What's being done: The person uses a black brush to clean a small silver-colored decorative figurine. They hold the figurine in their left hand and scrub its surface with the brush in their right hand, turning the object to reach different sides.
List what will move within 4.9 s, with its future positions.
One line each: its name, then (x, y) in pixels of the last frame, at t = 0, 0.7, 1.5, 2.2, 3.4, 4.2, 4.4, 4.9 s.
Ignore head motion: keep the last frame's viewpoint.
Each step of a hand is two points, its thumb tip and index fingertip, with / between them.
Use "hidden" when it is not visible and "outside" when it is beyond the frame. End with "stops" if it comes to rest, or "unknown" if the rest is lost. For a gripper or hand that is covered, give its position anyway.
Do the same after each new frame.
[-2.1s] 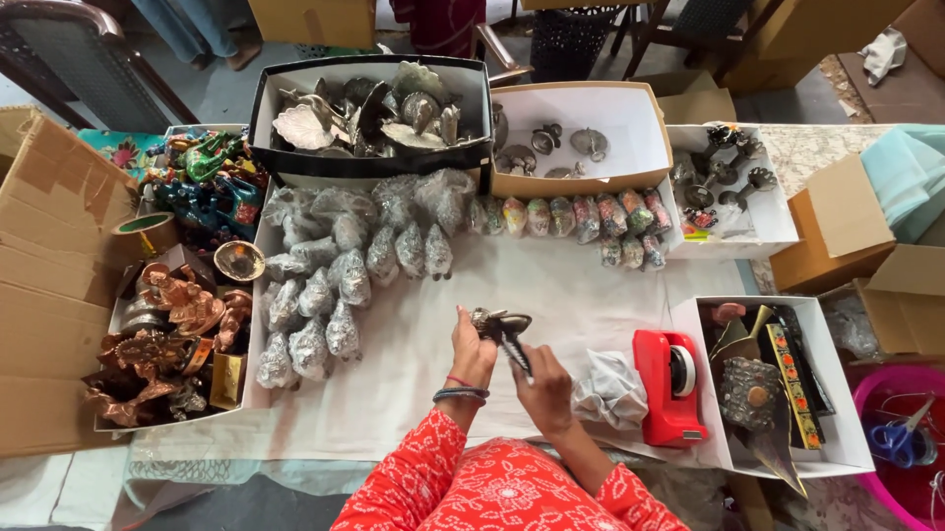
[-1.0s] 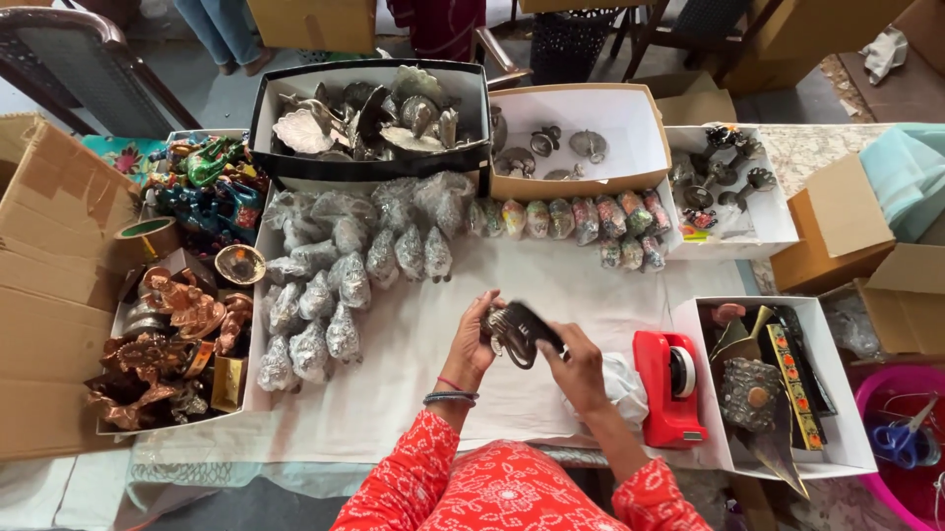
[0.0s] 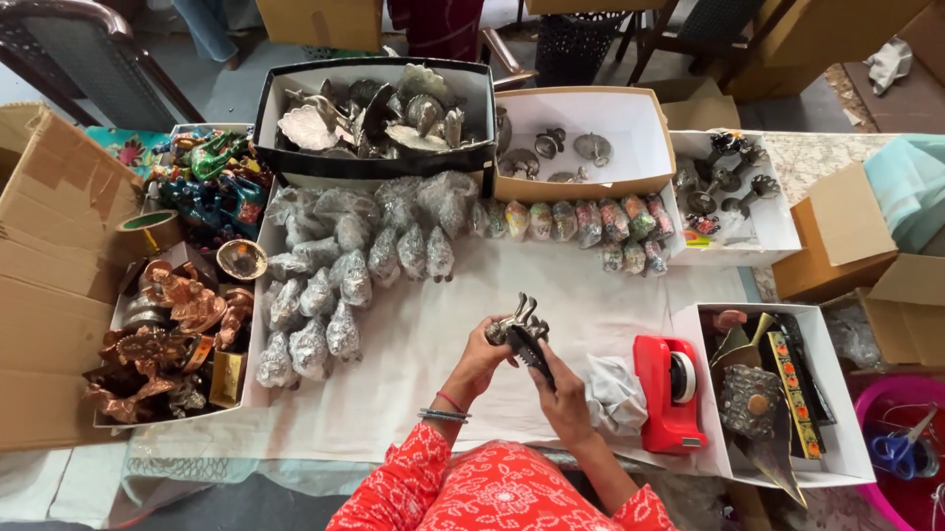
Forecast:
small silver metal animal figurine: (512, 326) (512, 334) (504, 325) (502, 323) (503, 344) stops
black hand brush: (532, 354) (530, 337) (538, 340) (538, 338) (527, 368) (516, 340) (520, 325) (547, 349)
left hand: (517, 345)/(515, 318) (522, 353)/(492, 292) (518, 345)/(507, 309) (508, 328)/(499, 315) (475, 310)/(499, 329) (489, 317)/(495, 324) (484, 318)/(497, 322) (487, 315)/(485, 308)
right hand: (532, 369)/(543, 339) (531, 351)/(538, 323) (536, 353)/(551, 330) (538, 351)/(549, 326) (523, 378)/(528, 340) (512, 350)/(531, 328) (524, 329)/(517, 333) (546, 366)/(551, 339)

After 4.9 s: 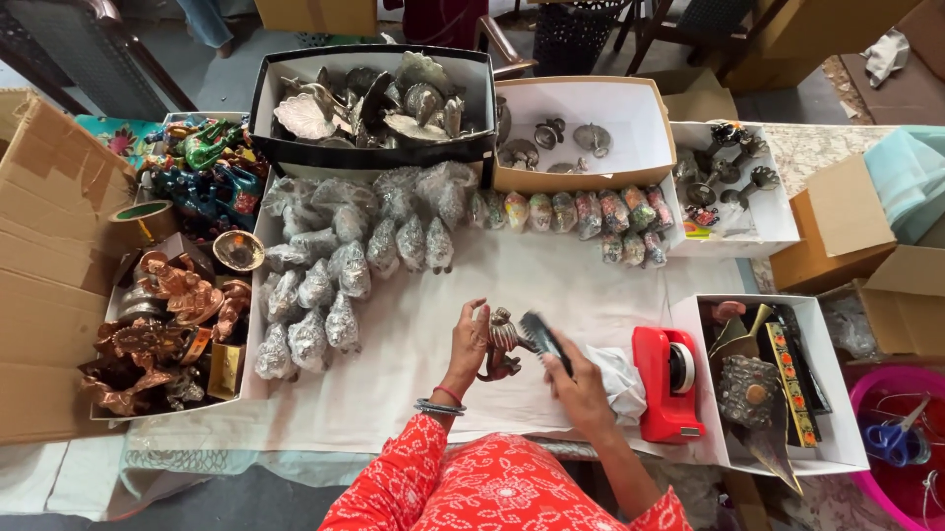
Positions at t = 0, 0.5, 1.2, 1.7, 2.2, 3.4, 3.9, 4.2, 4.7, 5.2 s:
small silver metal animal figurine: (502, 342) (512, 349) (495, 351) (496, 360) (485, 354) (500, 324) (492, 327) (490, 317) stops
black hand brush: (546, 341) (542, 310) (549, 319) (523, 331) (542, 331) (545, 334) (535, 333) (557, 337) (531, 340) (515, 332)
left hand: (486, 307)/(484, 300) (498, 312)/(505, 331) (481, 303)/(500, 324) (502, 314)/(516, 340) (494, 304)/(507, 337) (478, 290)/(498, 307) (478, 298)/(497, 316) (471, 297)/(481, 309) (458, 297)/(469, 308) (477, 303)/(474, 311)
right hand: (546, 357)/(551, 330) (545, 320)/(543, 304) (552, 336)/(557, 312) (531, 350)/(527, 319) (546, 351)/(552, 312) (547, 354)/(551, 331) (542, 350)/(546, 323) (556, 354)/(562, 343) (527, 354)/(537, 331) (515, 350)/(527, 324)

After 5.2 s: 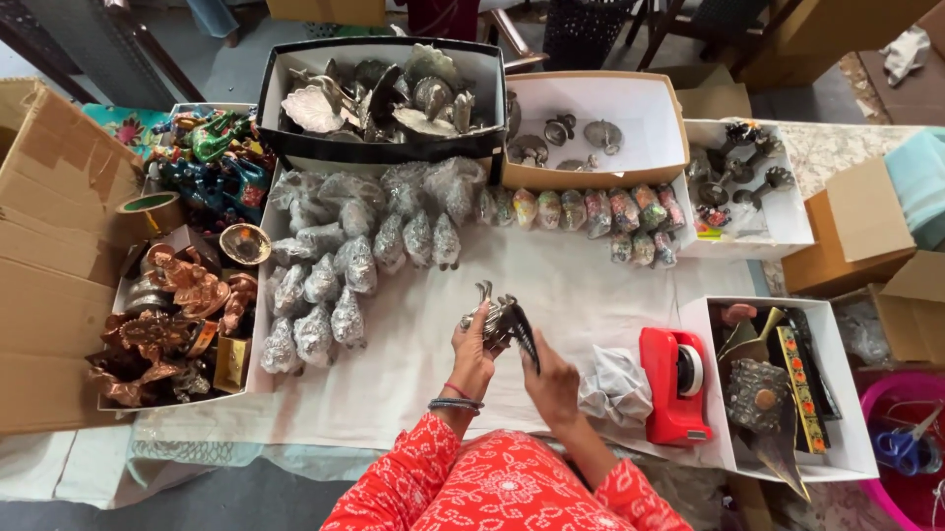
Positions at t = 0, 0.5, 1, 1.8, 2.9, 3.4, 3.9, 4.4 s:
small silver metal animal figurine: (490, 320) (489, 308) (486, 308) (499, 306) (497, 315) (500, 322) (516, 344) (523, 357)
black hand brush: (523, 333) (524, 329) (524, 339) (527, 332) (549, 330) (526, 338) (530, 330) (532, 329)
left hand: (485, 303)/(481, 310) (499, 308)/(481, 312) (467, 299)/(475, 304) (515, 319)/(496, 293) (500, 317)/(492, 301) (515, 333)/(494, 302) (527, 353)/(524, 322) (526, 365)/(539, 337)
right hand: (523, 352)/(535, 325) (524, 350)/(535, 322) (526, 358)/(539, 332) (526, 348)/(538, 319) (551, 348)/(564, 321) (531, 357)/(538, 325) (560, 344)/(544, 316) (556, 340)/(542, 317)

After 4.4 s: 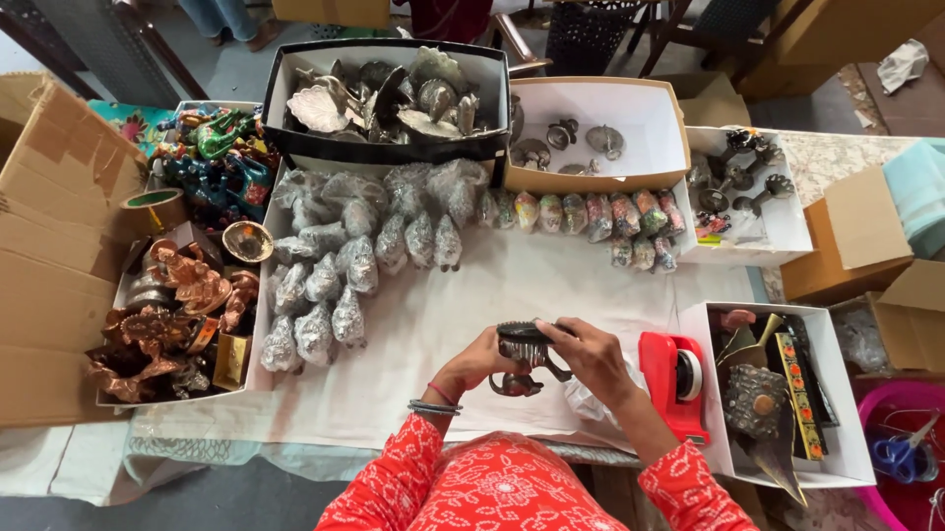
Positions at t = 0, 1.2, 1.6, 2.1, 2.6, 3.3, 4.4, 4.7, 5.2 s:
small silver metal animal figurine: (521, 360) (504, 336) (513, 338) (513, 347) stops
black hand brush: (532, 332) (565, 316) (535, 317) (528, 337) (526, 340) (536, 324) (533, 339) (534, 318) (532, 319)
left hand: (525, 368)/(538, 341) (490, 296)/(504, 314) (505, 298)/(524, 310) (510, 302)/(520, 323) (505, 302)/(518, 326) (505, 301)/(521, 324) (494, 301)/(497, 324) (498, 306)/(510, 328) (497, 305)/(522, 323)
right hand: (555, 344)/(541, 320) (567, 336)/(568, 326) (532, 332)/(544, 307) (547, 359)/(540, 329) (546, 358)/(535, 330) (540, 345)/(548, 317) (533, 363)/(545, 335) (539, 332)/(545, 314) (531, 336)/(532, 320)

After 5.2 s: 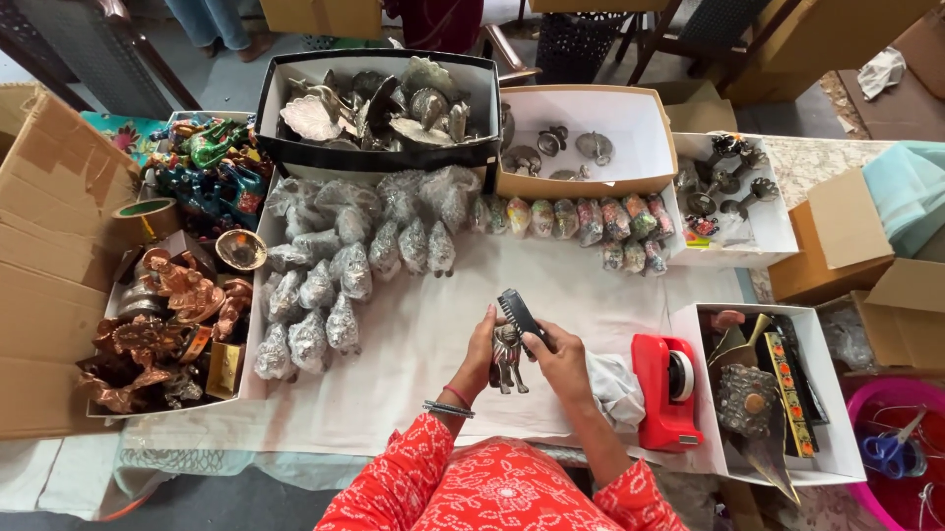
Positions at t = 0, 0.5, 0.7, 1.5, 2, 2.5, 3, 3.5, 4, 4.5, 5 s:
small silver metal animal figurine: (506, 351) (505, 351) (495, 341) (507, 352) (497, 340) (506, 339) (508, 321) (501, 316) (495, 311) (501, 303) (497, 303)
black hand brush: (526, 319) (527, 330) (520, 346) (538, 316) (525, 325) (531, 329) (547, 310) (536, 323) (536, 324) (521, 337) (529, 328)
left hand: (490, 306)/(515, 323) (483, 308)/(505, 327) (467, 302)/(494, 320) (490, 303)/(508, 322) (478, 298)/(502, 311) (482, 291)/(506, 307) (519, 323)/(523, 312) (506, 313)/(509, 300) (509, 318)/(500, 297) (493, 306)/(497, 297) (493, 308)/(492, 299)
right hand: (525, 335)/(525, 320) (522, 344)/(531, 326) (515, 364)/(525, 343) (539, 332)/(545, 314) (525, 348)/(529, 330) (544, 341)/(524, 336) (551, 329)/(555, 317) (538, 341)/(544, 328) (538, 342)/(543, 334) (519, 354)/(531, 336) (527, 347)/(546, 322)

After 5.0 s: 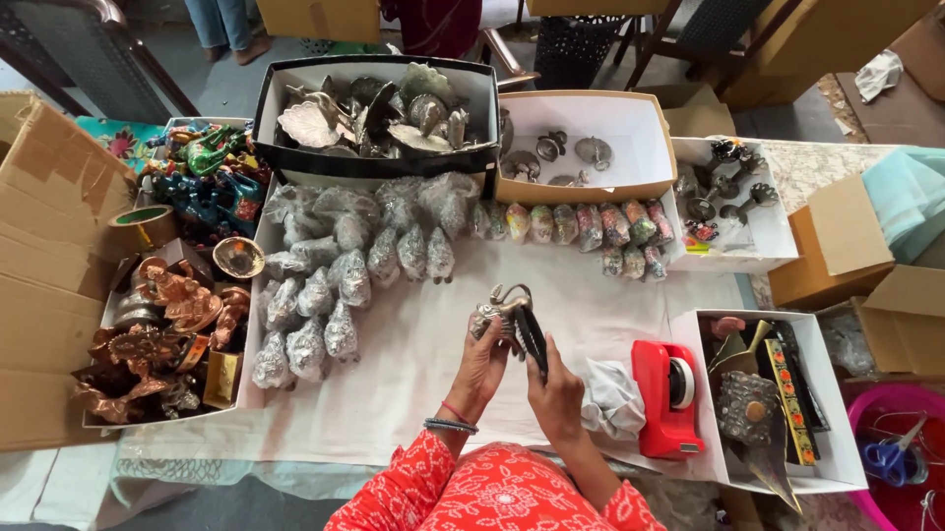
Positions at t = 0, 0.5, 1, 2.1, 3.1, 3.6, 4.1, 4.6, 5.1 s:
small silver metal animal figurine: (499, 314) (494, 317) (502, 310) (521, 359) (512, 338) (509, 324) (508, 322) (506, 318) (497, 311)
black hand brush: (532, 339) (525, 321) (519, 345) (553, 338) (566, 352) (562, 336) (545, 337) (550, 327) (544, 341)
left hand: (495, 319)/(494, 309) (498, 324)/(488, 306) (493, 320)/(492, 305) (500, 321)/(522, 346) (482, 306)/(514, 313) (492, 306)/(514, 309) (527, 331)/(511, 312) (511, 325)/(500, 313) (476, 311)/(483, 307)
right hand: (529, 358)/(549, 333) (521, 339)/(542, 309) (518, 364)/(532, 330) (561, 359)/(559, 331) (573, 371)/(565, 347) (561, 357)/(565, 337) (539, 353)/(559, 330) (545, 342)/(565, 320) (541, 359)/(559, 334)

